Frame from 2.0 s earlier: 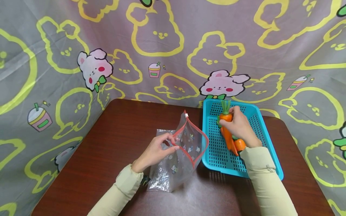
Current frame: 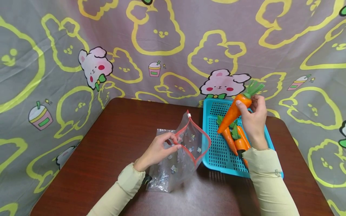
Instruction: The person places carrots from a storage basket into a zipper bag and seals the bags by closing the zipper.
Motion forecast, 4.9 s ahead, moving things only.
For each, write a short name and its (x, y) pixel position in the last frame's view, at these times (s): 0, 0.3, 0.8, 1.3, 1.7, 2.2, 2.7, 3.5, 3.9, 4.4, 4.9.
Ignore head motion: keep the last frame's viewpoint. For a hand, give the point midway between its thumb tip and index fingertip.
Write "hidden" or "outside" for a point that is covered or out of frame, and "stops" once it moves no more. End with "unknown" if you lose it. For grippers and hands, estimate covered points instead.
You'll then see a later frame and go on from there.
toy carrot with spiky green stalks: (233, 112) (233, 112) (232, 113) (227, 115) (223, 118) (215, 121) (210, 125) (205, 130) (205, 131) (203, 132) (202, 137)
right hand: (243, 98) (245, 98) (246, 98) (240, 101) (234, 104) (225, 107) (218, 114) (212, 119) (211, 121) (209, 122) (209, 125)

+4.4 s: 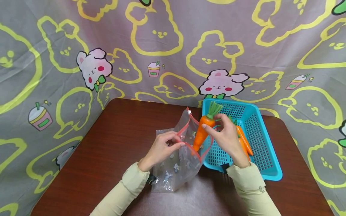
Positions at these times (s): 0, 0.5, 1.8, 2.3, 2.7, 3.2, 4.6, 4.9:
toy carrot with spiky green stalks: (202, 132) (201, 137) (175, 163) (175, 163) (175, 163) (174, 164) stops
right hand: (208, 122) (207, 125) (208, 126) (210, 128) (210, 130) (211, 132) (217, 127) (221, 122)

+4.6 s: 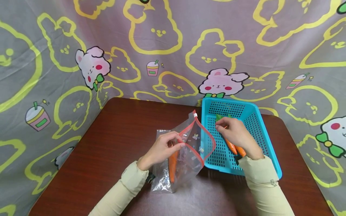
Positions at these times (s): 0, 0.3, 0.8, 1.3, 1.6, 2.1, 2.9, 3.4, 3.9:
toy carrot with broad green leaves: (230, 144) (230, 144) (230, 144) (230, 144) (230, 144) (226, 140) (226, 141) (222, 144) (220, 147)
right hand: (216, 127) (221, 122) (222, 119) (221, 122) (222, 124) (222, 125) (221, 127) (218, 131) (215, 135)

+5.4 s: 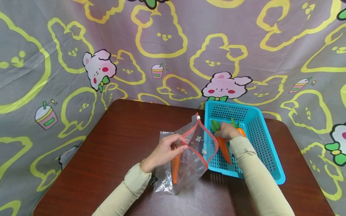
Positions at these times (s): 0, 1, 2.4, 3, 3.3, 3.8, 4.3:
toy carrot with broad green leaves: (223, 146) (225, 135) (225, 124) (226, 121) (227, 120) (222, 121) (216, 126)
right hand: (217, 133) (221, 123) (226, 108) (228, 104) (229, 103) (226, 104) (220, 109)

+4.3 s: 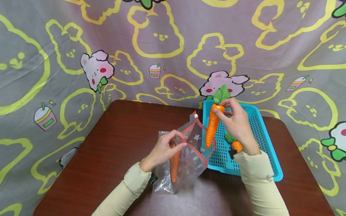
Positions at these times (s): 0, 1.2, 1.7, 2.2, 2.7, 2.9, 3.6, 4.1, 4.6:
clear zipper bag with red rim: (186, 156) (186, 156) (185, 156) (185, 156) (184, 154) (183, 154) (181, 146) stops
toy carrot with spiky green stalks: (174, 165) (174, 165) (174, 165) (174, 165) (175, 163) (175, 163) (174, 158) (169, 160) (169, 161)
toy carrot with broad green leaves: (213, 124) (204, 134) (201, 136) (192, 146) (192, 145) (192, 144) (186, 138) (182, 140) (182, 141)
left hand: (185, 144) (184, 144) (184, 143) (184, 143) (183, 141) (182, 140) (171, 131) (170, 131) (172, 133)
right hand: (217, 108) (207, 119) (206, 123) (208, 125) (214, 123) (217, 122) (228, 124) (233, 135) (232, 139)

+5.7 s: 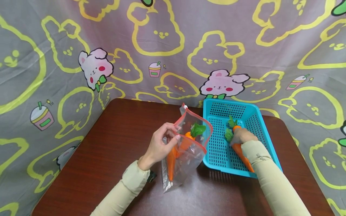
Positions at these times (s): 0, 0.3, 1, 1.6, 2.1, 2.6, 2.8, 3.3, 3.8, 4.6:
toy carrot with broad green leaves: (241, 154) (240, 153) (236, 155) (236, 155) (236, 154) (234, 152) (234, 150) (232, 143) (232, 136) (232, 129)
left hand: (177, 135) (177, 135) (178, 137) (178, 137) (180, 137) (179, 136) (180, 136) (181, 136) (182, 138) (184, 138)
right hand: (235, 142) (233, 142) (228, 143) (227, 143) (228, 143) (226, 140) (225, 137) (225, 127) (225, 120) (228, 113)

